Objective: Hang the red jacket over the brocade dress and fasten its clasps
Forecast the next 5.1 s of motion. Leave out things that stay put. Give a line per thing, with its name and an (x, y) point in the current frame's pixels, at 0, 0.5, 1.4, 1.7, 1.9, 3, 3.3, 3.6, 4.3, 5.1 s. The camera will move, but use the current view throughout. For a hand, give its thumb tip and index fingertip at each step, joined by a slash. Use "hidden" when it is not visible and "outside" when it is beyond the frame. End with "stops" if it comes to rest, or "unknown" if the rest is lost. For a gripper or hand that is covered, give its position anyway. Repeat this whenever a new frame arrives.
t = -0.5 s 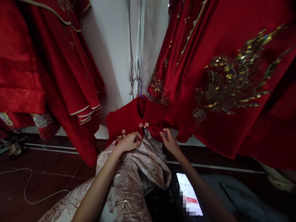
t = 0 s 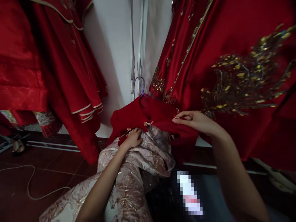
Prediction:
red jacket with jeweled clasps: (143, 118) (143, 121) (142, 122) (141, 124) (141, 124) (141, 122) (141, 125) stops
left hand: (141, 140)/(144, 133) (127, 147)/(132, 137) (122, 137)/(121, 133) (125, 137)/(123, 133) (127, 136)/(125, 132) (128, 145)/(129, 138) (131, 152)/(136, 145) (131, 150)/(133, 146) (130, 148)/(129, 146) (131, 149)/(129, 146)
right hand: (173, 121)/(173, 120) (163, 130)/(164, 128) (136, 135)/(136, 129) (130, 135)/(128, 131) (129, 134)/(127, 130) (139, 129)/(138, 127) (145, 144)/(145, 141) (142, 150)/(144, 148) (133, 143)/(134, 142) (133, 144)/(132, 143)

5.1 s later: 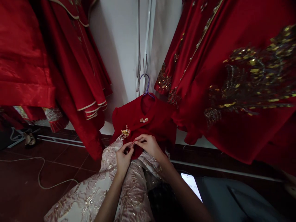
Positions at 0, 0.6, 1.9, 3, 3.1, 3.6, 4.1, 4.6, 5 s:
red jacket with jeweled clasps: (145, 125) (145, 124) (144, 125) (147, 125) (148, 126) (149, 127) (148, 128) (154, 128) (146, 109)
left hand: (134, 147)/(133, 144) (129, 147)/(127, 144) (132, 142)/(132, 143) (136, 128)/(138, 134) (141, 126)/(142, 127) (149, 123)/(148, 124) (149, 123)/(150, 124) (133, 115)/(137, 105) (113, 112)/(113, 107)
right hand: (136, 142)/(135, 141) (149, 136)/(148, 135) (140, 147)/(140, 145) (148, 156)/(145, 154) (150, 158)/(147, 156) (152, 159)/(148, 157) (152, 159)/(149, 158) (145, 107)/(148, 104) (159, 108)/(163, 111)

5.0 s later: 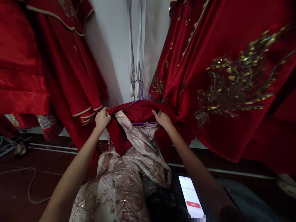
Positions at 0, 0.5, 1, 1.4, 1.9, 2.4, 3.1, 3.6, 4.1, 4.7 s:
red jacket with jeweled clasps: (138, 115) (116, 141) (112, 143) stops
pale pink brocade dress: (127, 173) (131, 166) (132, 165) (132, 167) (134, 167) (133, 168) (136, 166) (133, 166) stops
left hand: (109, 117)/(109, 112) (107, 139)/(107, 138) (122, 112)/(122, 117) (113, 127)/(111, 131) (142, 130)/(143, 130) (144, 132)/(145, 133) (119, 123)/(120, 126) (114, 126)/(115, 127) (119, 117)/(120, 118) (112, 130)/(111, 131)
right hand: (153, 112)/(158, 115) (165, 114)/(165, 119) (168, 112)/(168, 114) (183, 125)/(182, 127) (177, 117)/(174, 118) (193, 112)/(191, 114) (170, 106)/(170, 107) (169, 106)/(170, 107) (167, 108)/(168, 110) (166, 108)/(168, 110)

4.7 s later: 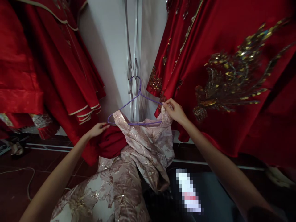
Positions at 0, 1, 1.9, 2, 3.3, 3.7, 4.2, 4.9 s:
red jacket with jeweled clasps: (111, 141) (113, 123) (131, 113) (133, 114) (135, 113) (137, 113) (137, 115) (136, 116)
pale pink brocade dress: (129, 163) hidden (125, 169) stops
purple wire hanger: (140, 108) hidden (137, 96) stops
left hand: (110, 127)/(109, 129) (117, 103)/(118, 107) (118, 107)/(119, 111) (118, 107)/(119, 111) (121, 111)/(120, 113) (122, 115)/(120, 112) (137, 125)/(137, 120) (137, 128)/(135, 125)

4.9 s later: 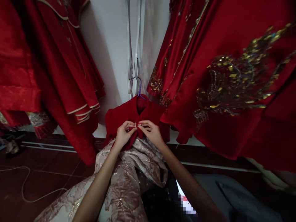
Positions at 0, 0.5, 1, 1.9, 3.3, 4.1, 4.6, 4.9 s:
left hand: (137, 129)/(134, 126) (137, 128)/(137, 127) (141, 128)/(141, 126) (141, 128)/(142, 127) (148, 150)/(145, 145) (173, 176)/(171, 170) (167, 170)/(165, 159) (135, 133)/(135, 136)
right hand: (141, 127)/(140, 123) (142, 126)/(140, 123) (144, 125)/(142, 121) (144, 126)/(142, 120) (173, 121)/(173, 121) (160, 112)/(158, 113) (156, 111)/(157, 115) (151, 120)/(154, 119)

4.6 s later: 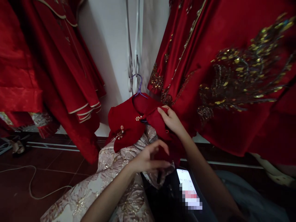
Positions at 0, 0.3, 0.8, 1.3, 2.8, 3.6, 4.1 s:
red jacket with jeweled clasps: (140, 118) (141, 119) (142, 122) stops
left hand: (171, 167)/(169, 156) (137, 131)/(138, 133) (127, 134)/(124, 130) (126, 132)/(125, 128) (127, 133)/(128, 131) (126, 145)/(125, 142) (125, 144)/(123, 142)
right hand: (159, 108)/(159, 112) (154, 117)/(156, 116) (133, 136)/(132, 130) (130, 131)/(130, 129) (131, 130)/(128, 129) (142, 150)/(144, 148) (126, 139)/(129, 135)

